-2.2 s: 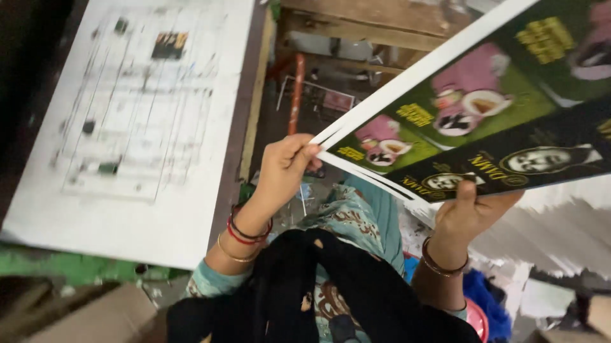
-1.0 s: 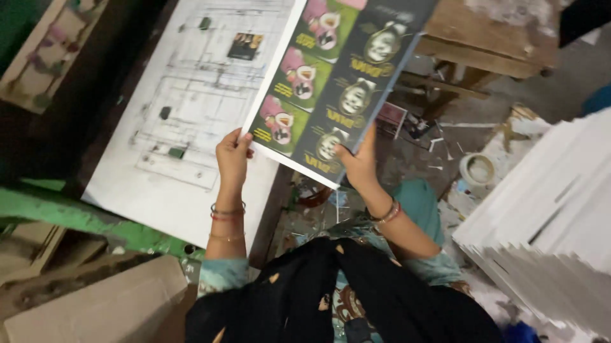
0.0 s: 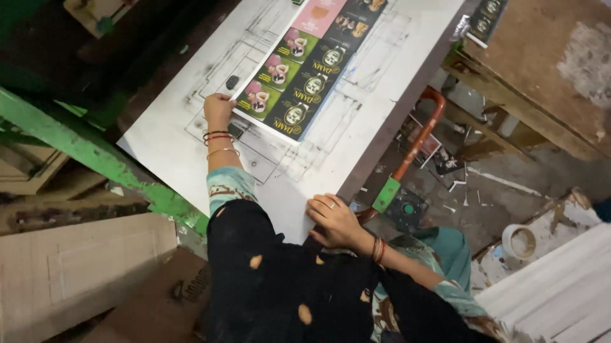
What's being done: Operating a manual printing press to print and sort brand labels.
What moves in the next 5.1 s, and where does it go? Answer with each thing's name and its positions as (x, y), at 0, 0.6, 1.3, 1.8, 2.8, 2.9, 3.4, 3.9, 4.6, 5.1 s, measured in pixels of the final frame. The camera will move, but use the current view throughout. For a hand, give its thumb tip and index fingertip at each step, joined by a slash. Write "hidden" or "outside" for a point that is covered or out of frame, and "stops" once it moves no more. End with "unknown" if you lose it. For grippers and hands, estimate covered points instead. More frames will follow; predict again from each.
printed label sheet: (310, 57) (305, 62) (294, 64) (331, 90) stops
left hand: (235, 102)/(230, 99) (223, 107)/(220, 104) (213, 110)/(208, 112) (241, 167)/(216, 146) (490, 310)/(503, 296) (517, 327)/(533, 316) outside outside outside outside
right hand: (311, 233)/(309, 211) (312, 228)/(310, 207) (315, 231)/(313, 211) (365, 222)/(381, 198) (454, 294)/(453, 269) outside/(519, 340) outside outside outside outside

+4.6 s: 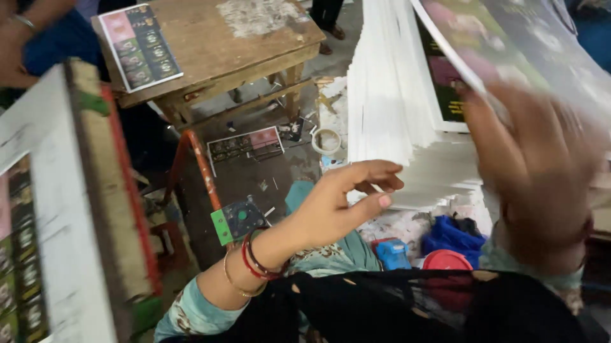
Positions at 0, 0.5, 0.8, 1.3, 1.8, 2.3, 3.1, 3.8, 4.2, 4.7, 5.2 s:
printed label sheet: (520, 52) (358, 85) (286, 89) (123, 146) (61, 182) (78, 204) (72, 209) (40, 230) stops
left hand: (385, 206)/(397, 175) (286, 207)/(287, 174) (238, 222)/(223, 194) (145, 287)/(143, 283) (115, 298)/(117, 295) (53, 297)/(51, 300) (26, 318)/(25, 320) (220, 293)/(216, 274) (248, 267)/(248, 250) (274, 257)/(275, 239) (276, 256)/(276, 238)
right hand: (457, 130)/(451, 113) (383, 231)/(409, 214) (339, 194)/(352, 170) (227, 219)/(232, 200) (191, 241)/(188, 223) (280, 197)/(278, 192) (251, 215)/(250, 208) (247, 225)/(248, 206) (273, 225)/(266, 211) (462, 125)/(441, 91) (463, 113)/(445, 99)

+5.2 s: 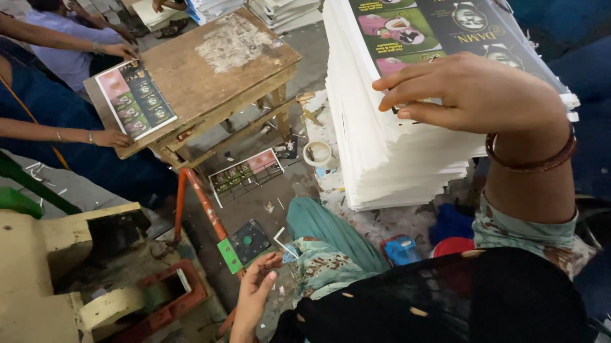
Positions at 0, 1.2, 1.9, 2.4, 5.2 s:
printed label sheet: (434, 27) (396, 73) (187, 129) (157, 263) (53, 269)
left hand: (274, 274)/(273, 255) (301, 242)/(309, 206) (174, 287)/(174, 278) outside unknown
right hand: (404, 117)/(388, 106) (354, 260)/(352, 245) (268, 279)/(261, 270) (269, 292)/(261, 283) (248, 253)/(239, 230)

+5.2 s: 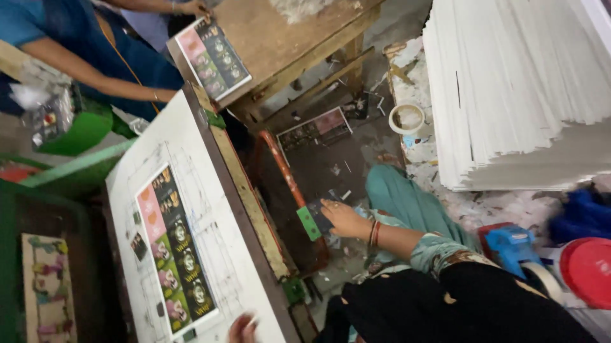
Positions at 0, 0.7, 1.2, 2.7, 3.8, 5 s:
printed label sheet: outside outside outside outside (258, 108) outside
right hand: (332, 230)/(321, 207) (337, 224)/(328, 207) (399, 259)/(371, 240) outside (437, 236)/(449, 219) (267, 276)/(269, 269)

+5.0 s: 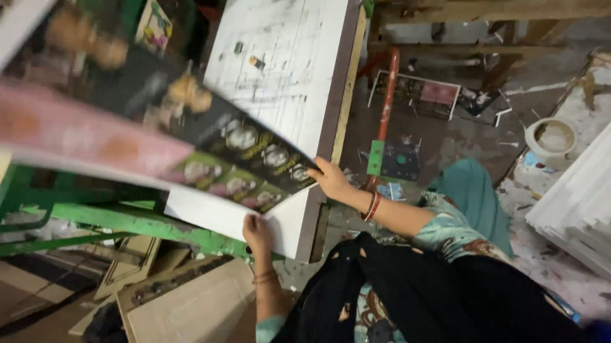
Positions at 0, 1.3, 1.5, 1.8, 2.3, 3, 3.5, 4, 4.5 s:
printed label sheet: (162, 129) (229, 139) (265, 114) (250, 128) (278, 84) (258, 105) (261, 98) (261, 98) (258, 108)
left hand: (258, 218)/(259, 218) (257, 229)/(254, 219) (272, 201)/(272, 192) (255, 199)/(255, 191) (254, 149)/(255, 145) (221, 169)/(220, 172) (231, 161)/(226, 165) (231, 167)/(228, 172) (242, 171)/(228, 167)
right hand: (308, 172)/(311, 168) (299, 166)/(288, 135) (326, 151)/(320, 121) (310, 149)/(307, 123) (326, 143)/(326, 120) (319, 163)/(314, 152) (325, 164)/(321, 156) (325, 163)/(321, 158) (338, 163)/(338, 151)

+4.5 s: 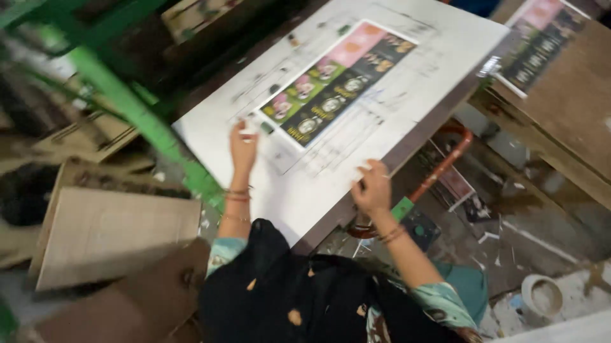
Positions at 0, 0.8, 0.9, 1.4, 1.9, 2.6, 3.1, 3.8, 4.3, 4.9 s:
printed label sheet: hidden hidden hidden hidden hidden hidden hidden hidden outside (462, 110)
left hand: (255, 135)/(244, 124) (371, 256)/(375, 246) (376, 258)/(381, 249) (371, 266)/(377, 258) (384, 242)/(391, 234) (396, 262)/(405, 253) (393, 264)/(400, 254) (414, 277)/(428, 266) (449, 268)/(470, 231) (334, 195)/(341, 184)
right hand: (354, 182)/(360, 171) (388, 224)/(403, 214) (386, 221)/(402, 210) (384, 233)/(394, 215) outside outside outside outside (483, 307)/(524, 307) (457, 207)/(465, 194)

